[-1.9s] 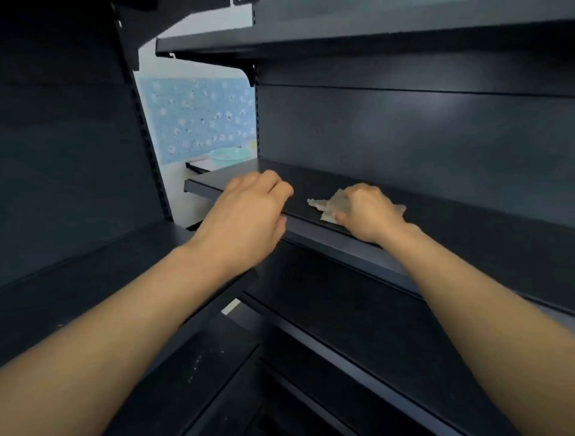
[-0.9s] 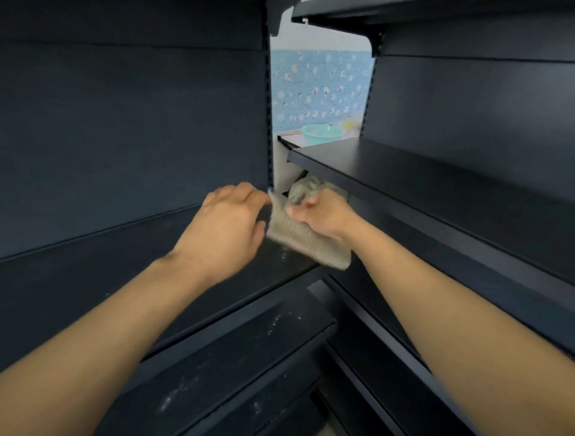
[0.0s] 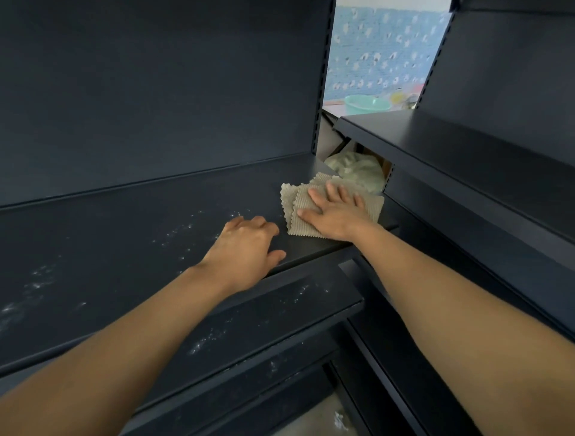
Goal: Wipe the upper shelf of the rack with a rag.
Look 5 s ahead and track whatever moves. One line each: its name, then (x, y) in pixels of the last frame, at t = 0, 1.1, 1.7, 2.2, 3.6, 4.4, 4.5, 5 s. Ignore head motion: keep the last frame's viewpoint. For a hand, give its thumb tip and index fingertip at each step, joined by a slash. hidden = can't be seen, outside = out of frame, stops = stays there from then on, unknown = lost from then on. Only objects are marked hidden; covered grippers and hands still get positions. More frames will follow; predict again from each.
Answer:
beige rag with zigzag edges: (330, 208) (290, 214) (246, 201) (309, 200) (269, 234) (179, 217) (182, 219) (250, 219)
left hand: (286, 246)/(279, 226) (243, 247)/(232, 237) (240, 249)/(226, 232) (241, 249)/(224, 230) (144, 265)/(156, 253) (125, 260)/(134, 252) (125, 262)/(132, 253) (93, 276)/(106, 267)
right hand: (300, 209)/(311, 187) (270, 208)/(269, 193) (229, 197)/(226, 181) (294, 200)/(289, 183) (231, 226)/(241, 205) (138, 217)/(138, 199) (142, 220)/(141, 202) (212, 218)/(219, 197)

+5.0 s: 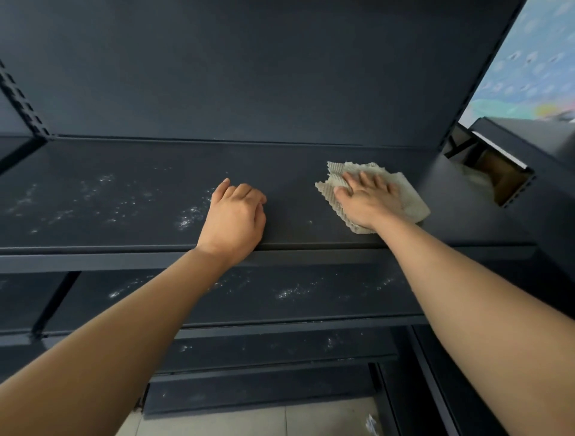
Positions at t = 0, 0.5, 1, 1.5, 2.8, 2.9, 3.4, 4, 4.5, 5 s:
beige rag with zigzag edges: (372, 196) (248, 203) (308, 196) (245, 170) (176, 214) (178, 210) (192, 173) (174, 184) (178, 205) (140, 190)
left hand: (253, 203)/(259, 201) (157, 212)/(165, 210) (165, 199)/(172, 196) (165, 195)/(166, 192) (76, 203)/(88, 199) (79, 198)/(91, 193) (81, 189)/(91, 190) (77, 192)/(87, 195) (31, 199)/(44, 199) (23, 191)/(39, 188)
right hand: (340, 186)/(347, 170) (211, 194)/(222, 174) (276, 185)/(296, 168) (217, 163)/(220, 150) (132, 201)/(156, 178) (136, 198)/(159, 176) (158, 165)/(173, 149) (135, 175)/(153, 158) (139, 192)/(169, 174) (100, 177)/(129, 160)

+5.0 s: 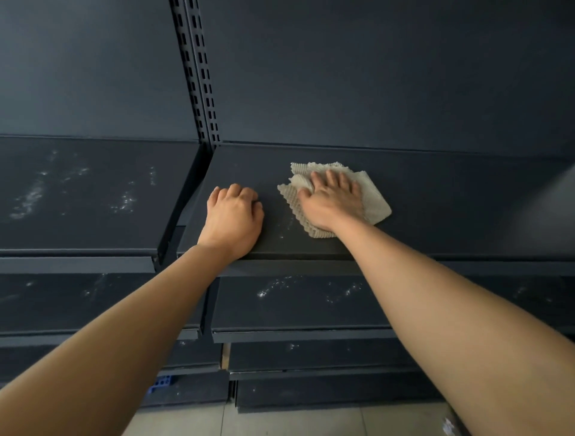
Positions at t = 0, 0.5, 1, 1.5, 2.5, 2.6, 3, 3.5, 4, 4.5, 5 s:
beige rag with zigzag edges: (333, 198) (298, 182) (373, 216) (271, 225) (256, 171) (256, 172) (257, 194) (231, 221) (250, 212) (191, 189) (182, 171)
left hand: (256, 199)/(255, 195) (251, 197)/(248, 196) (249, 206)/(250, 205) (197, 223)/(208, 212) (194, 205)/(203, 197) (192, 205)/(201, 197) (188, 206)/(196, 200) (141, 212)/(154, 203) (144, 204)/(158, 196) (86, 200)/(99, 194) (82, 198)/(97, 192)
right hand: (304, 186)/(315, 168) (269, 176)/(267, 161) (343, 204)/(344, 185) (229, 211)/(243, 187) (227, 165)/(230, 150) (227, 166)/(229, 151) (222, 186)/(227, 168) (189, 207)/(203, 184) (217, 197)/(233, 177) (146, 180)/(158, 164) (139, 163)/(151, 151)

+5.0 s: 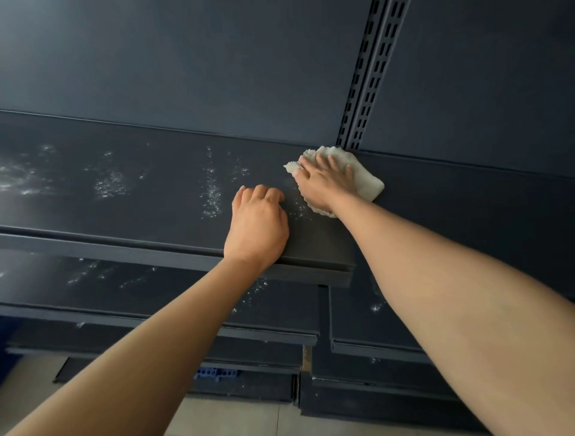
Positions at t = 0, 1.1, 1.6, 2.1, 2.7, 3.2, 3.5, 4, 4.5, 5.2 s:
beige rag with zigzag edges: (335, 180) (313, 177) (311, 196) (255, 203) (249, 207) (271, 195) (262, 171) (228, 169) (260, 194) (237, 195)
left hand: (272, 203)/(275, 197) (250, 202)/(255, 196) (248, 203)/(251, 199) (176, 192)/(184, 187) (183, 189)/(193, 183) (175, 189)/(187, 182) (176, 192)/(187, 186) (167, 188)/(181, 192) (149, 198)/(163, 198) (86, 183)/(104, 181)
right hand: (300, 169)/(301, 157) (282, 167)/(283, 154) (277, 187)/(276, 170) (218, 191)/(228, 171) (209, 192)/(227, 173) (236, 179)/(253, 159) (231, 161)/(238, 146) (198, 167)/(188, 154) (224, 184)/(228, 165) (201, 180)/(217, 162)

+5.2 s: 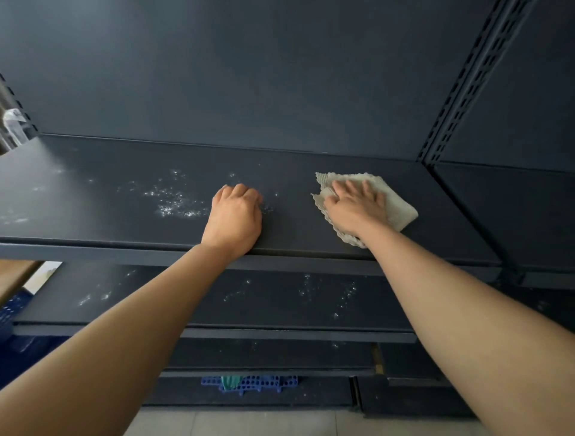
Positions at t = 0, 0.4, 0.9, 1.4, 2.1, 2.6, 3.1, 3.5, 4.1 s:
beige rag with zigzag edges: (364, 208) (304, 191) (379, 225) (305, 203) (268, 175) (311, 197) (253, 211) (270, 209) (327, 217)
left hand: (248, 203)/(254, 201) (247, 198)/(253, 195) (252, 206)/(256, 203) (227, 198)/(232, 193) (222, 195)/(223, 195) (216, 201)/(218, 201) (167, 199)/(171, 198) (173, 198)/(178, 196) (173, 203)/(177, 203)
right hand: (334, 195)/(335, 179) (275, 183)/(276, 167) (349, 210)/(352, 191) (275, 192)/(281, 171) (242, 175)/(229, 163) (280, 190)/(277, 175) (219, 201)/(221, 183) (237, 194)/(246, 178) (295, 202)/(299, 185)

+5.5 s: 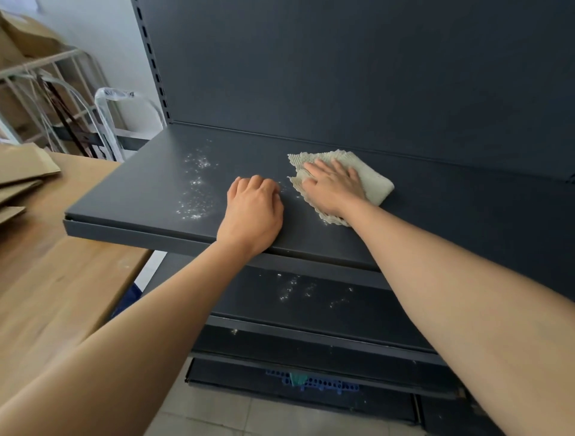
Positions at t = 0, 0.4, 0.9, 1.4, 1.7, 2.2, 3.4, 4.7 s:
beige rag with zigzag edges: (340, 185) (367, 222) (343, 229) (323, 211) (305, 188) (333, 214) (245, 183) (224, 172)
left hand: (271, 191)/(273, 188) (265, 195)/(263, 195) (267, 206)/(274, 200) (245, 191)/(249, 185) (242, 189)/(248, 184) (256, 199)/(262, 194) (176, 177)/(185, 172) (161, 171)/(167, 171)
right hand: (310, 177)/(306, 160) (335, 211)/(326, 190) (309, 214)/(312, 189) (290, 196)/(294, 175) (273, 179)/(272, 161) (300, 208)/(289, 188) (207, 169)/(219, 153) (191, 171)/(180, 162)

